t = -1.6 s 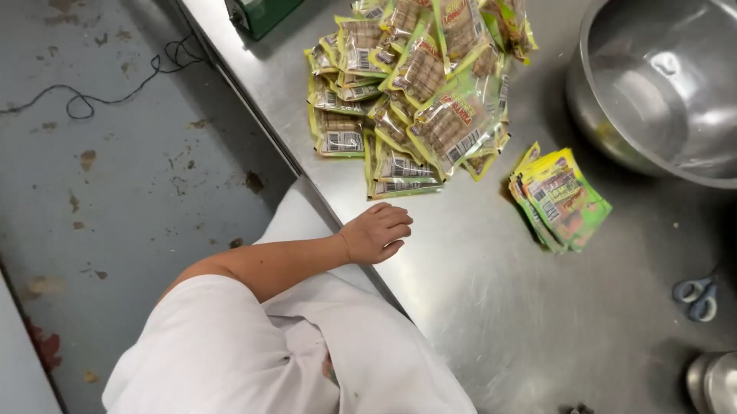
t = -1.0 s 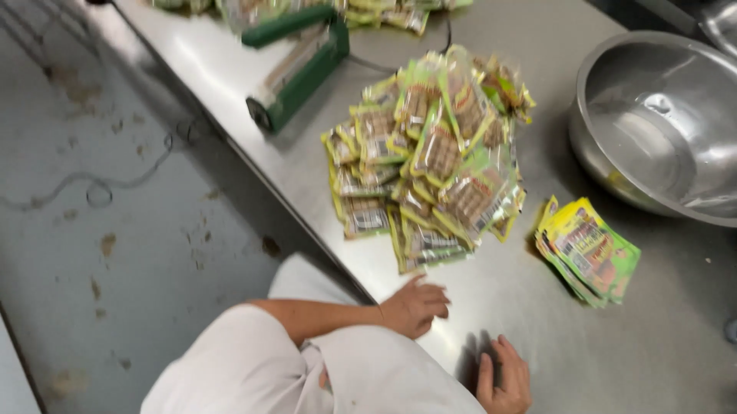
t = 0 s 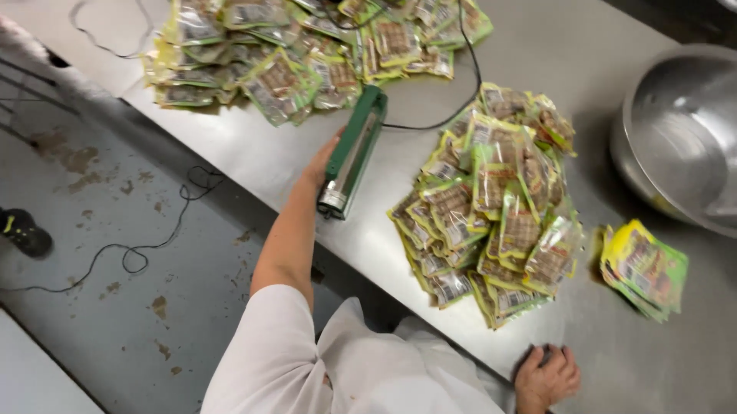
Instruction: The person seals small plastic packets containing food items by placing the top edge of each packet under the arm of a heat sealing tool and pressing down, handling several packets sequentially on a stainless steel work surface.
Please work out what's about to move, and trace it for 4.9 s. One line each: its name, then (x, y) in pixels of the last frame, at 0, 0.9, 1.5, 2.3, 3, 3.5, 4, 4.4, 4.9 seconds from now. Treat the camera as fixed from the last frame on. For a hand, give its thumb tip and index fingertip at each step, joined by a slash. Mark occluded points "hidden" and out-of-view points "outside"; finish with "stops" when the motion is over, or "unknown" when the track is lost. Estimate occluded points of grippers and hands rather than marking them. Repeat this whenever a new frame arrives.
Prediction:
green heat sealer: (352, 152) (391, 172) (387, 170) (380, 165) (378, 166) (357, 138) stops
yellow-green snack packet: (533, 178) (533, 178) (525, 129) (349, 191) (360, 177) (328, 153) (331, 158) (333, 187) (367, 180)
left hand: (349, 138)/(358, 132) (366, 187)/(373, 182) (327, 208)/(333, 205) (332, 189)/(340, 180) (355, 180)/(357, 170) (310, 160)/(319, 143) (312, 163)/(321, 147) (317, 182)/(327, 169) (360, 179)/(365, 166)
right hand: (542, 346)/(554, 348) (584, 333)/(590, 334) (525, 144)/(530, 145) (369, 177)/(394, 153) (391, 177)/(395, 174) (323, 179)/(337, 168) (321, 182)/(322, 176) (337, 212)/(336, 207) (408, 176)/(411, 166)

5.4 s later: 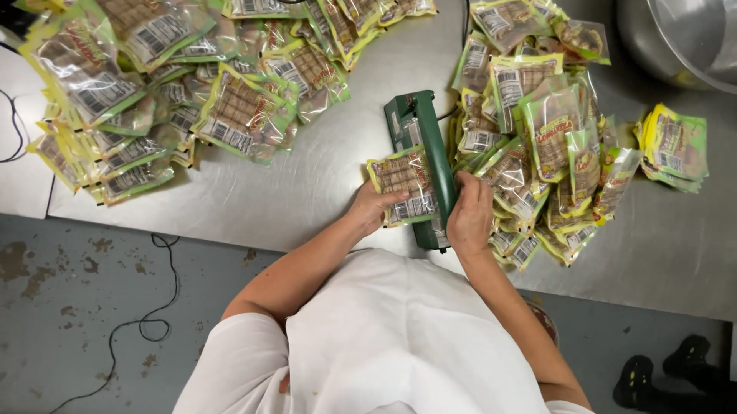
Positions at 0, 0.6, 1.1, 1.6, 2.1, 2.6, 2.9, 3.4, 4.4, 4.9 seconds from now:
yellow-green snack packet: (404, 186) (405, 186) (406, 185) (408, 203) (375, 234) (379, 222) (385, 220) (312, 154) (212, 36) (212, 36)
yellow-green snack packet: (553, 132) (553, 132) (553, 132) (553, 132) (553, 132) (553, 132) (553, 132) (553, 132) (547, 125) (529, 143)
left hand: (417, 198)/(406, 174) (415, 197)/(404, 177) (414, 197)/(403, 177) (408, 213)/(394, 191) (364, 243)/(358, 223) (372, 215)/(371, 219) (376, 210)/(375, 217) (311, 147)/(314, 144) (338, 179)/(344, 170) (394, 203)/(402, 200)
right hand: (466, 189)/(460, 174) (468, 192)/(460, 171) (467, 192)/(460, 173) (480, 189)/(478, 176) (407, 233)/(407, 222) (380, 220)/(392, 226) (391, 214)/(399, 219) (381, 193)/(380, 183) (558, 146)/(574, 145) (557, 174)/(558, 171)

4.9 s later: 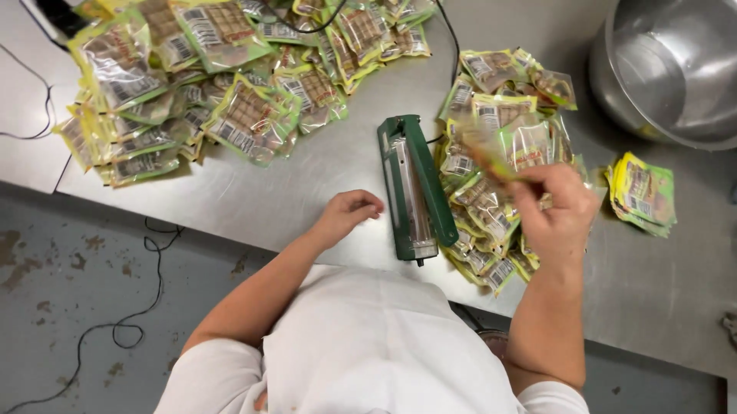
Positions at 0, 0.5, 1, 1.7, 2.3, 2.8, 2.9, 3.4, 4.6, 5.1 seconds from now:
yellow-green snack packet: (487, 152) (381, 230) (391, 198) (389, 192) (389, 196) (353, 222) (353, 231) (353, 235) (352, 228) (304, 182)
left hand: (373, 205)/(381, 204) (376, 227)/(375, 215) (396, 198)/(391, 187) (402, 193)/(392, 184) (397, 208)/(394, 192) (349, 236)/(351, 220) (348, 241)/(343, 220) (352, 233)/(348, 239) (353, 249)/(352, 250) (299, 168)/(302, 170)
right hand: (511, 181)/(512, 177) (439, 189)/(437, 174) (440, 199)/(438, 185) (441, 196)/(439, 178) (438, 195)/(440, 180) (385, 233)/(390, 225) (376, 240)/(381, 241) (364, 239)/(370, 253) (361, 256)/(372, 243) (377, 238)/(381, 233)

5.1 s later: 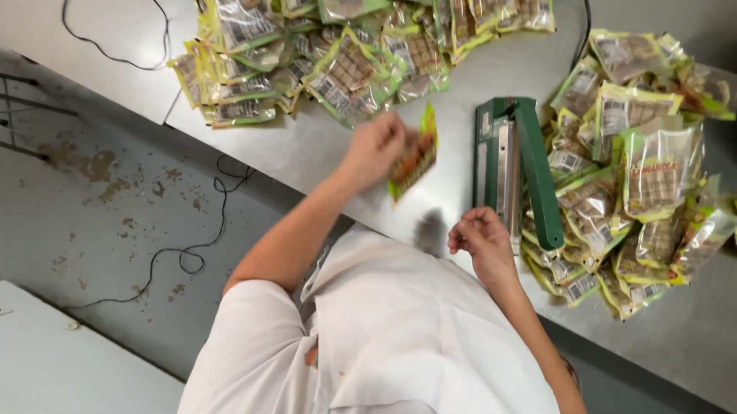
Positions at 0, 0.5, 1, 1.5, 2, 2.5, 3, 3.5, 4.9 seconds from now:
yellow-green snack packet: (413, 155) outside outside outside outside outside outside outside hidden
yellow-green snack packet: (656, 173) (656, 173) (642, 138) (461, 208) (484, 187) (479, 186) (478, 185) (478, 185) (378, 159)
yellow-green snack packet: hidden hidden hidden (645, 185) (645, 185) (645, 185) (645, 185) (645, 185) (461, 199)
left hand: (403, 138)/(404, 141) (331, 3)/outside (442, 146)/(451, 137) (443, 181)/(468, 191) (490, 190)/(487, 179) (491, 187)/(488, 178) (489, 186)/(488, 177) (488, 188)/(484, 179) (446, 204)/(451, 195)
right hand: (459, 224)/(464, 219) (514, 262)/(509, 258) (634, 144)/(646, 145) (528, 176)/(517, 177) (548, 184)/(545, 172) (547, 189)/(544, 167) (546, 192)/(544, 164) (544, 195)/(544, 170) (533, 188)/(545, 167)

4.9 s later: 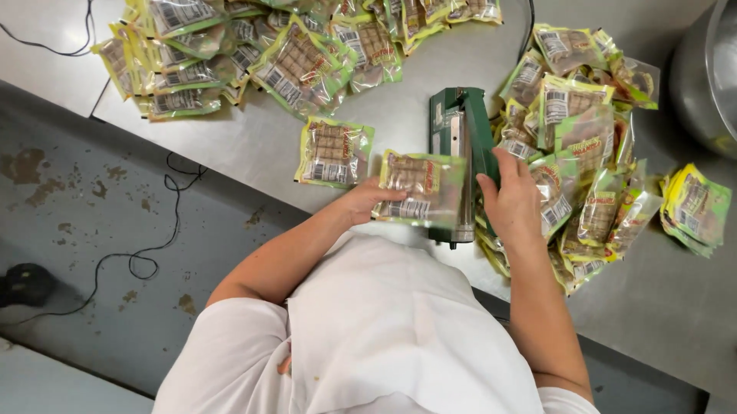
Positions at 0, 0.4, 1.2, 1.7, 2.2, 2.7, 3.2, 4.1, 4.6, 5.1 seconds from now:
yellow-green snack packet: (419, 189) (437, 176) (432, 176) (432, 176) (407, 186) (401, 208) (379, 194) (320, 138) stops
yellow-green snack packet: (550, 195) (550, 195) (550, 195) (550, 195) (550, 195) (550, 195) (550, 195) (566, 191) (429, 179) (424, 185)
left hand: (403, 194)/(407, 185) (442, 185)/(439, 173) (439, 184)/(437, 172) (440, 183)/(435, 169) (397, 198)/(396, 180) (397, 201)/(392, 204) (375, 177)/(374, 181) (403, 198)/(401, 159) (423, 198)/(426, 170) (418, 202)/(419, 182)
right hand: (482, 174)/(492, 154) (486, 180)/(485, 162) (486, 180)/(481, 160) (487, 181)/(480, 162) (455, 187)/(462, 168) (394, 215)/(407, 218) (417, 215)/(421, 213) (592, 185)/(601, 189) (478, 151)/(488, 133) (484, 150)/(492, 142)

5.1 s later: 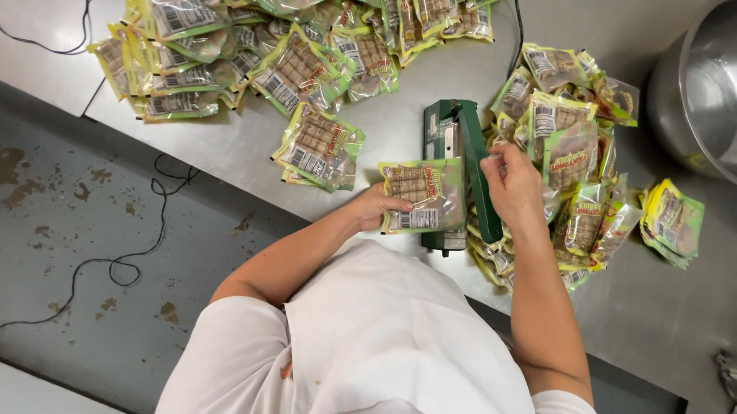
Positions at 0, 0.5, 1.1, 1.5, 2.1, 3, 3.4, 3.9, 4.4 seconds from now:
yellow-green snack packet: (421, 195) (429, 182) (427, 182) (427, 179) (415, 192) (401, 220) (404, 224) (401, 223) (406, 215)
left hand: (416, 212)/(417, 193) (432, 194)/(433, 177) (429, 190)/(430, 177) (434, 192)/(434, 179) (407, 205)/(406, 184) (391, 208)/(391, 214) (398, 214)/(397, 220) (402, 199)/(402, 201) (402, 210)/(400, 206)
right hand: (482, 163)/(489, 156) (482, 191)/(481, 178) (484, 190)/(484, 173) (483, 192)/(482, 176) (468, 199)/(468, 185) (404, 220)/(408, 233) (418, 208)/(418, 218) (416, 207)/(414, 218) (400, 226)/(400, 234)

